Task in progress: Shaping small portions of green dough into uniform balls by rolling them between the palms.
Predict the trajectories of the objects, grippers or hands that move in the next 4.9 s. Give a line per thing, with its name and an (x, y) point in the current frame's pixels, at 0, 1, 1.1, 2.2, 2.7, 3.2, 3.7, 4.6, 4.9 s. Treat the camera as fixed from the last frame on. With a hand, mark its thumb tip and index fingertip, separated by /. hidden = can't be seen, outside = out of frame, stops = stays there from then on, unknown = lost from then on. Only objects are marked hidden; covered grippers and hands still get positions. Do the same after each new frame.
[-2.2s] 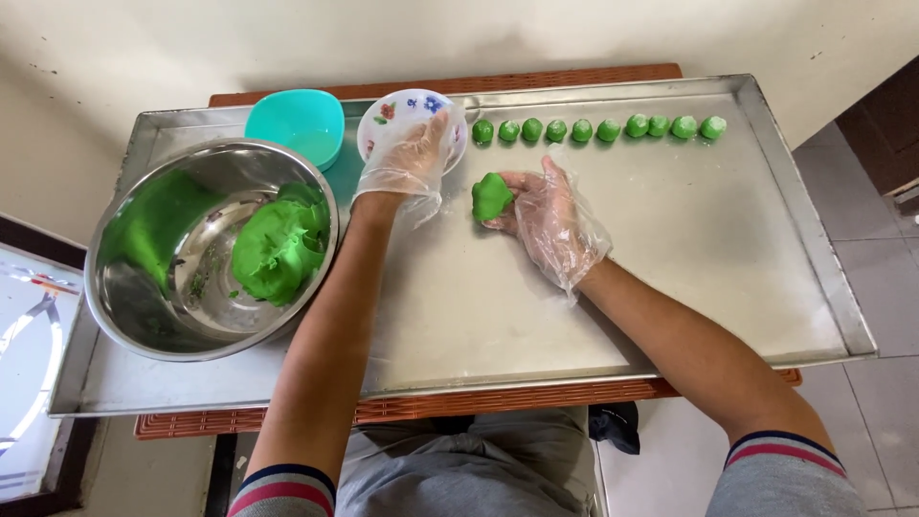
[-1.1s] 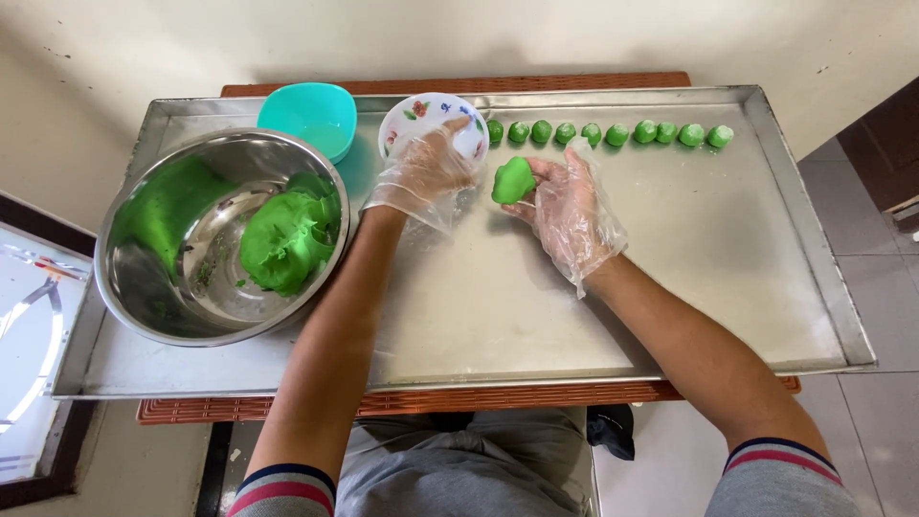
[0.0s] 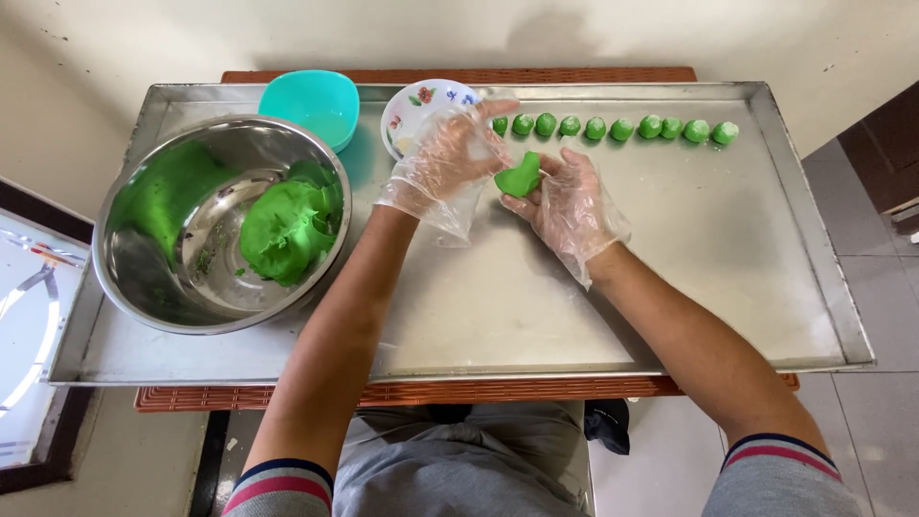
small piece of green dough: (518, 177) (517, 174) (517, 173) (518, 171) (516, 174) (514, 179) (512, 181) (497, 186) (492, 184)
left hand: (510, 159)/(517, 107) (450, 111)/(455, 72) (447, 134)/(455, 85) (484, 157)/(475, 126) (506, 155)/(511, 109) (514, 139)/(509, 123) (494, 158)/(489, 164) (483, 145)/(467, 160) (479, 132)/(463, 154)
right hand: (562, 148)/(533, 157) (568, 147)/(533, 157) (567, 146)/(534, 155) (571, 144)/(534, 150) (566, 142)/(534, 153) (566, 148)/(533, 158) (560, 149)/(520, 155) (555, 151)/(500, 161) (560, 150)/(511, 158)

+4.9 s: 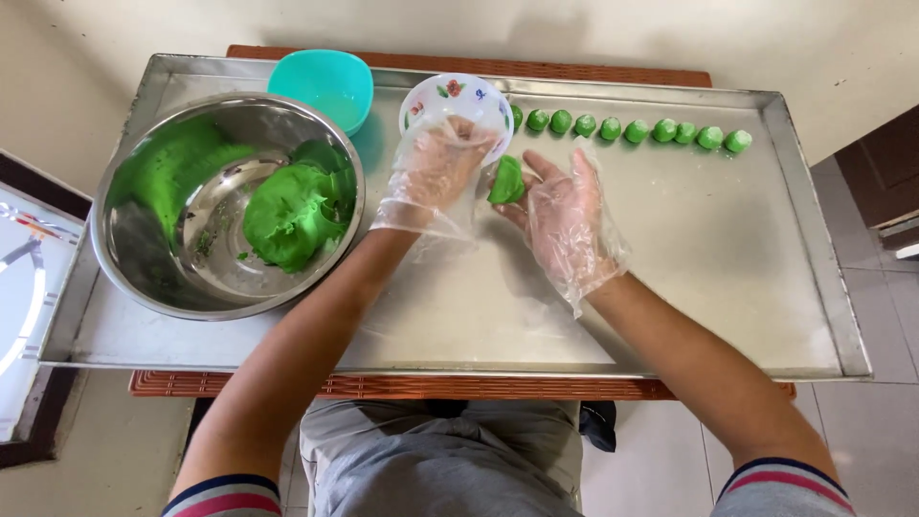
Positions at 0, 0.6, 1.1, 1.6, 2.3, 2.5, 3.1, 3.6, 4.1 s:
small piece of green dough: (507, 181) (487, 200) (484, 223) (486, 217) (483, 199) (481, 203) (482, 200) (482, 207) (484, 209)
left hand: (498, 128)/(480, 148) (493, 184)/(480, 175) (479, 216)/(483, 211) (513, 219)/(499, 208) (508, 202)/(493, 189) (508, 213)/(496, 192) (480, 172)/(482, 178) (478, 196)/(480, 199) (480, 198)/(482, 199)
right hand: (580, 151)/(527, 156) (489, 207)/(486, 203) (479, 222)/(484, 222) (489, 212)/(486, 209) (472, 214)/(478, 207) (475, 220)/(482, 212) (485, 189)/(487, 196) (482, 195)/(484, 200) (487, 199)/(488, 201)

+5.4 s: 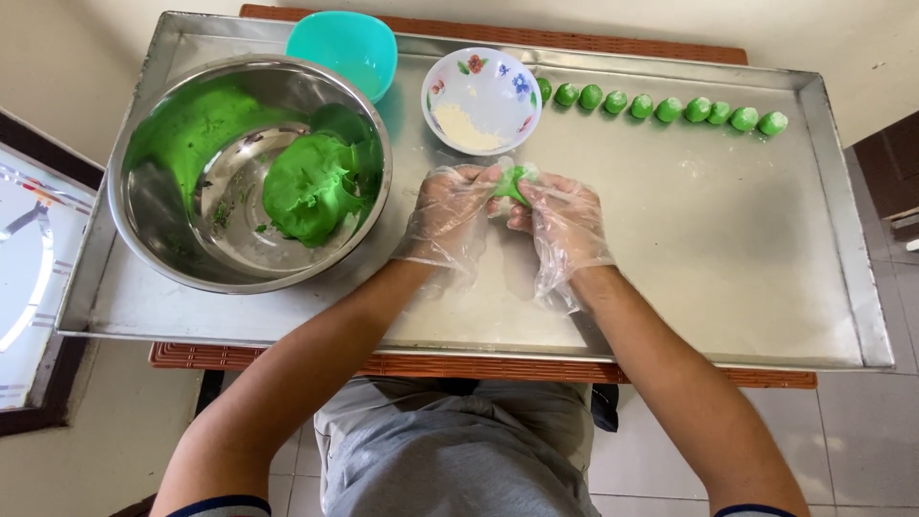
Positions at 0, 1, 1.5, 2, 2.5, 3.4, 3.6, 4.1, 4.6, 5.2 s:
small piece of green dough: (513, 184) (511, 171) (520, 157) (531, 172) (506, 208) (510, 195) (510, 187) (526, 174) (518, 168) (523, 181)
left hand: (505, 169)/(502, 175) (468, 131)/(495, 150) (470, 164)/(505, 158) (496, 164)/(552, 169) (491, 140)/(461, 108) (505, 172)/(505, 179) (507, 183)/(497, 178) (485, 136)/(480, 120) (485, 199)/(490, 183) (522, 167)/(517, 174)
right hand: (517, 186)/(523, 181) (601, 147)/(513, 155) (582, 160)/(506, 144) (603, 151)/(522, 163) (564, 160)/(497, 194) (550, 158)/(510, 166) (550, 170)/(498, 178) (537, 177)/(545, 170) (554, 165)/(537, 158) (513, 184)/(521, 185)

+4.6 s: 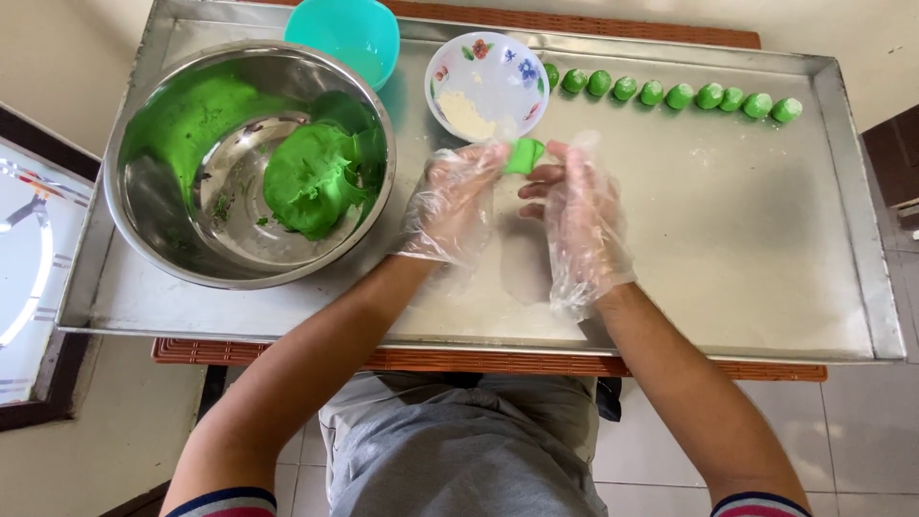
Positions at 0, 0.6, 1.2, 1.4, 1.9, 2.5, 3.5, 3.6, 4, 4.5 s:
small piece of green dough: (523, 157) (528, 170) (538, 169) (528, 180) (529, 170) (531, 165) (520, 179) (520, 183) (526, 197) (524, 182)
left hand: (488, 189)/(493, 172) (528, 156)/(522, 163) (508, 137)/(516, 143) (546, 164)/(539, 164) (531, 162)/(524, 166) (527, 141)/(527, 145) (501, 147)/(499, 173) (492, 138)/(499, 157) (521, 178)/(510, 181) (519, 146)/(522, 162)
right hand: (561, 153)/(542, 146) (518, 173)/(526, 174) (548, 161)/(550, 161) (527, 170)/(533, 168) (540, 167)/(544, 160) (547, 153)/(552, 156) (526, 166)/(531, 170) (535, 166)/(533, 169) (526, 171)/(530, 173) (538, 167)/(537, 169)

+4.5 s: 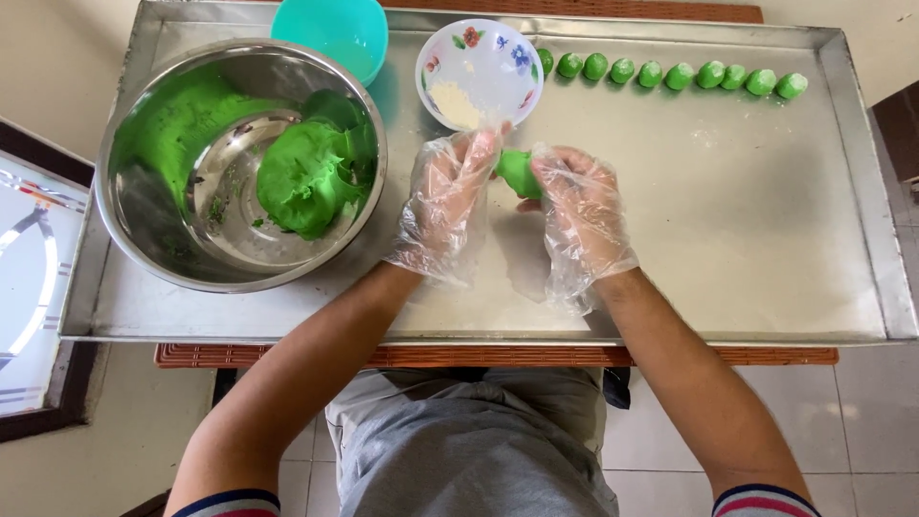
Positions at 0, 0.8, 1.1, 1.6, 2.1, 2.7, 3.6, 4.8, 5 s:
left hand: (513, 135)/(517, 151) (514, 134)/(508, 126) (504, 163)/(508, 150) (480, 132)/(493, 140) (502, 144)/(489, 187) (524, 148)/(515, 159) (531, 162)/(522, 163) (531, 140)/(524, 143) (524, 134)/(516, 142)
right hand: (534, 156)/(534, 158) (536, 159)/(544, 155) (530, 160)/(536, 157) (542, 159)/(548, 148) (527, 167)/(533, 163) (521, 164)/(530, 159) (509, 149)/(516, 148) (519, 140)/(521, 152) (510, 150)/(515, 151)

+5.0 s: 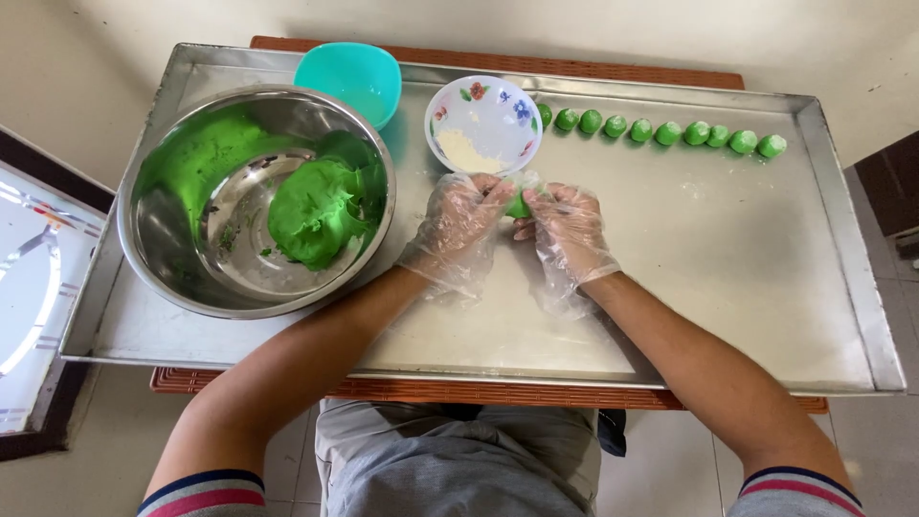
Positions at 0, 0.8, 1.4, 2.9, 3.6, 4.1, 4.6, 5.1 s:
small piece of green dough: (518, 203) (516, 194) (517, 192) (520, 213) (539, 183) (521, 181) (516, 166) (532, 174)
left hand: (523, 181)/(515, 188) (547, 204)/(527, 199) (538, 191)/(524, 191) (537, 182)/(535, 192) (524, 174)/(524, 168) (510, 172)/(508, 175) (465, 207)/(498, 180) (502, 224)/(492, 188)
right hand: (510, 195)/(514, 196) (518, 191)/(530, 184) (512, 190)/(520, 187) (515, 198)/(522, 190) (535, 179)/(528, 168) (608, 159)/(545, 161) (543, 232)/(511, 140) (546, 210)/(542, 163)

